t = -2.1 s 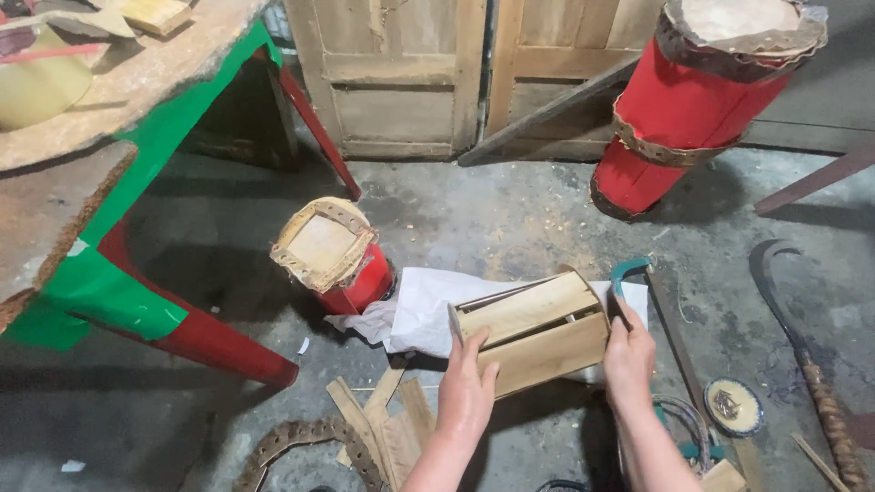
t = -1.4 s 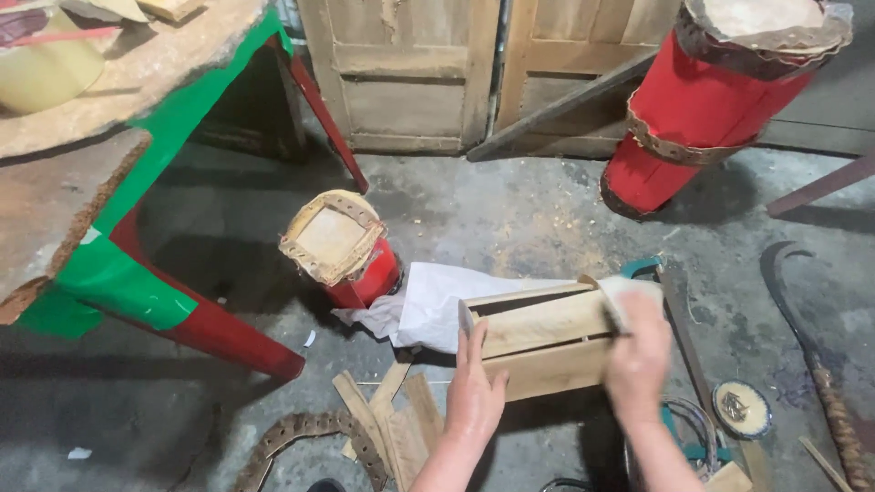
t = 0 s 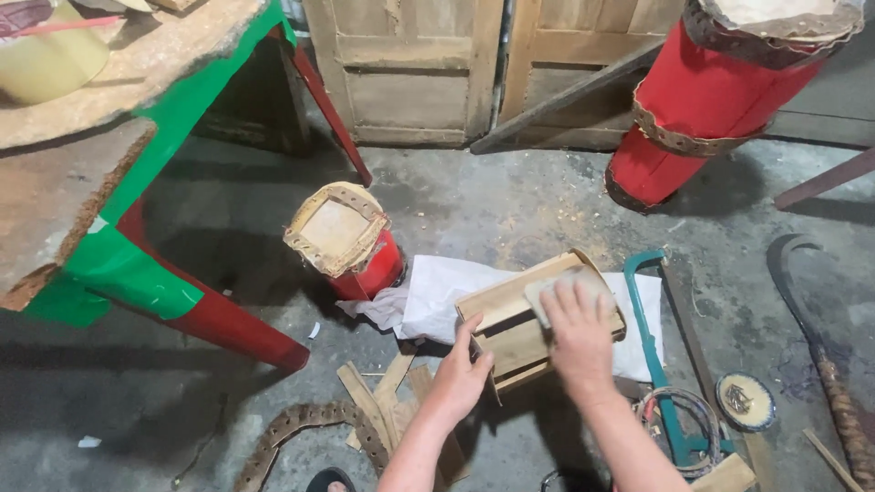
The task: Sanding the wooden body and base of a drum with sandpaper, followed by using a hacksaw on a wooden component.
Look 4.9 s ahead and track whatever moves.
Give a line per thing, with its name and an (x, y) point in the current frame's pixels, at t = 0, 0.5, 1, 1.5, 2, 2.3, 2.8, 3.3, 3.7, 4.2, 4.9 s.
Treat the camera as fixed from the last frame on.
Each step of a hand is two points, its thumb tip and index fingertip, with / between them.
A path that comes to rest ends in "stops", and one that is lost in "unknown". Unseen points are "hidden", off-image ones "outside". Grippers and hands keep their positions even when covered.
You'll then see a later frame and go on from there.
unpainted slatted wooden drum body: (536, 325) (538, 336) (540, 302) (512, 307) (523, 307) (530, 314) (537, 328) (537, 334) (556, 354) (535, 324) (545, 324)
piece of sandpaper: (563, 292) (609, 283) (627, 292) (553, 286) (526, 304) (533, 315) (515, 325) (627, 268) (632, 293) (593, 295) (538, 306)
left hand: (486, 354)/(482, 318) (496, 364)/(448, 318) (498, 349)/(467, 293) (476, 343)/(462, 307) (482, 352)/(468, 313) (495, 370)/(468, 310) (500, 393)/(476, 326) (515, 384)/(474, 320) (512, 364)/(465, 335) (505, 364)/(474, 307) (503, 364)/(471, 312)
right hand: (559, 322)/(539, 306) (632, 286)/(622, 262) (644, 298)/(643, 282) (572, 331)/(552, 283) (523, 331)/(511, 304) (553, 343)/(520, 316) (539, 354)/(512, 321) (635, 308)/(620, 275) (646, 308)/(644, 296) (596, 337)/(585, 296) (557, 331)/(538, 304)

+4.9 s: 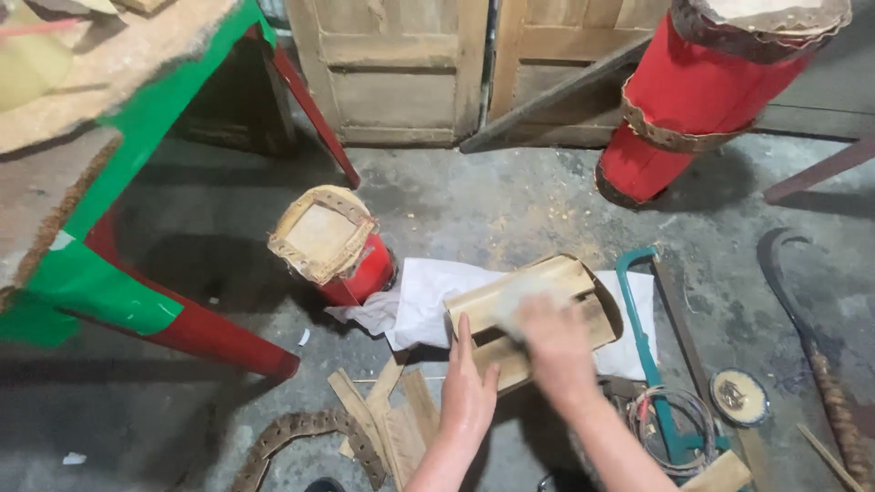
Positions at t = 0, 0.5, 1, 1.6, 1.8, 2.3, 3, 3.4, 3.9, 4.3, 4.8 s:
unpainted slatted wooden drum body: (533, 321) (532, 325) (439, 379) (491, 409) (494, 411) (489, 411) (493, 416) (493, 416) (479, 404) (403, 395) (390, 380)
piece of sandpaper: (526, 303) (623, 292) (525, 359) (576, 372) (583, 338) (488, 383) (576, 423) (557, 421) (534, 419) (515, 418) (515, 418)
left hand: (492, 363)/(458, 312) (491, 369)/(448, 314) (451, 402)/(435, 344) (529, 479)/(518, 408) (501, 428)/(475, 371) (448, 412)/(431, 366) (465, 411)/(446, 347) (322, 470)/(351, 381) (465, 365)/(440, 345) (353, 381)/(355, 364) unknown
right hand: (546, 328)/(526, 302) (638, 310)/(634, 291) (530, 372)/(522, 359) (587, 377)/(585, 366) (590, 357)/(584, 332) (501, 429)/(474, 399) (587, 416)/(585, 391) (543, 406)/(538, 395) (537, 397)/(524, 391) (465, 399)/(457, 386) (463, 371)/(463, 351)

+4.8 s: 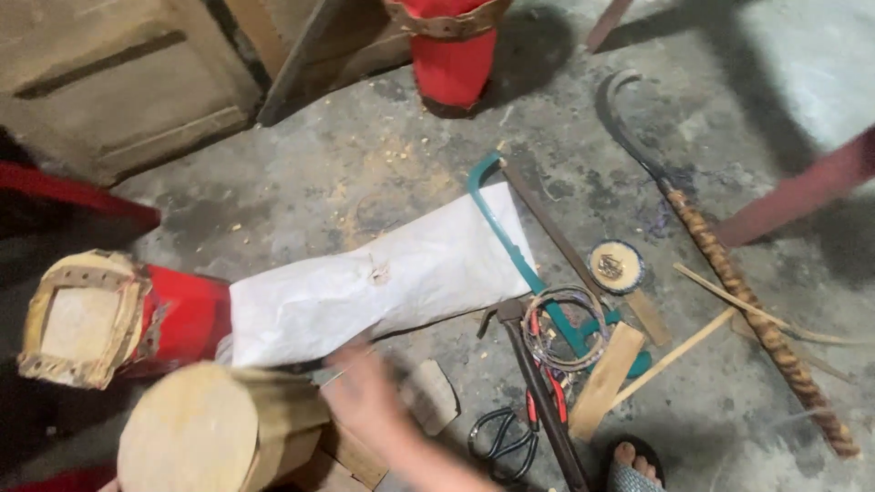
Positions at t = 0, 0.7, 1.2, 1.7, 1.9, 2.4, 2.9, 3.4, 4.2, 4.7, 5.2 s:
unpainted slatted wooden drum body: (269, 439) (225, 434) stops
teal hacksaw: (536, 257) (536, 257) (543, 256) (547, 252) (559, 249) (444, 231) (447, 268) (452, 252) (439, 254) (454, 264) (466, 272)
small wooden block: outside outside outside outside outside outside outside outside (450, 386) (383, 277) (395, 281)
coil of wire: (565, 329) (599, 371) (611, 376) stops
right hand: (349, 386)/(346, 362) (605, 317)/(619, 337) (551, 324)/(574, 317) (586, 308)/(598, 315) (602, 299)/(603, 310) (522, 295)/(513, 299) (500, 301)/(497, 304) (493, 421)/(499, 387) (457, 406)/(449, 369) unknown

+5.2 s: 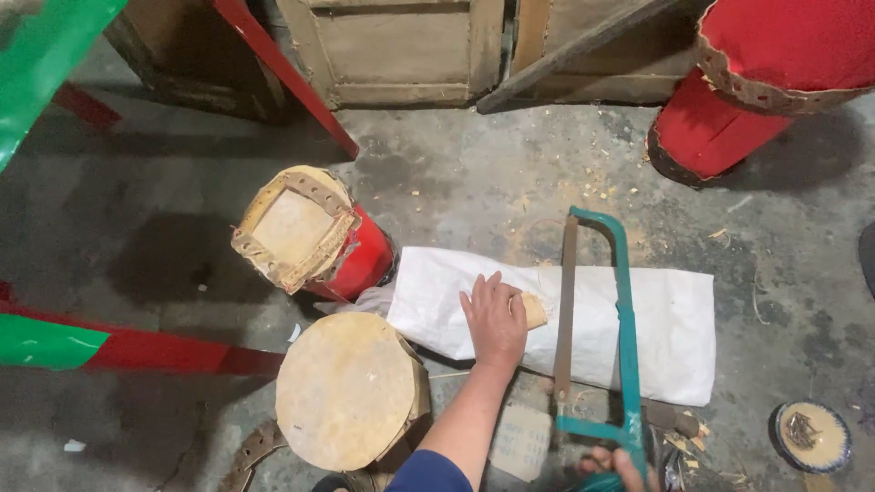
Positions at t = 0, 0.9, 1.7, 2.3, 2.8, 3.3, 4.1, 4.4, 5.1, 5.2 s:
teal hacksaw: (597, 335) (533, 328) (515, 337) (518, 319) (523, 295) (523, 299) (536, 329) (519, 281) (536, 325) (539, 333)
left hand: (512, 299)/(517, 300) (513, 296)/(514, 294) (518, 290)/(515, 280) stops
right hand: (618, 447)/(599, 448) (555, 467)/(557, 480) (548, 479)/(554, 490) unknown

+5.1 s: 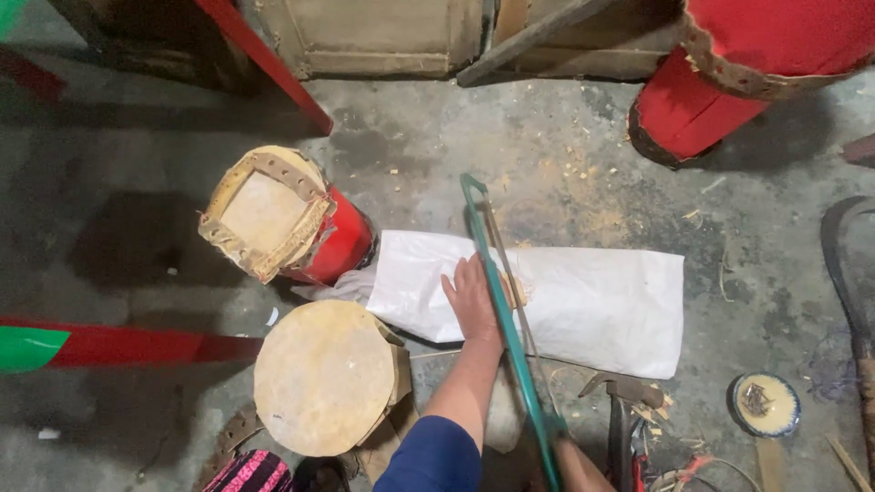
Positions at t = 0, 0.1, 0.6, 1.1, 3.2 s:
right hand: (516, 420)/(531, 423) (512, 407)/(528, 411) (542, 453)/(531, 449) (534, 465)/(539, 428) (521, 438)/(533, 430)

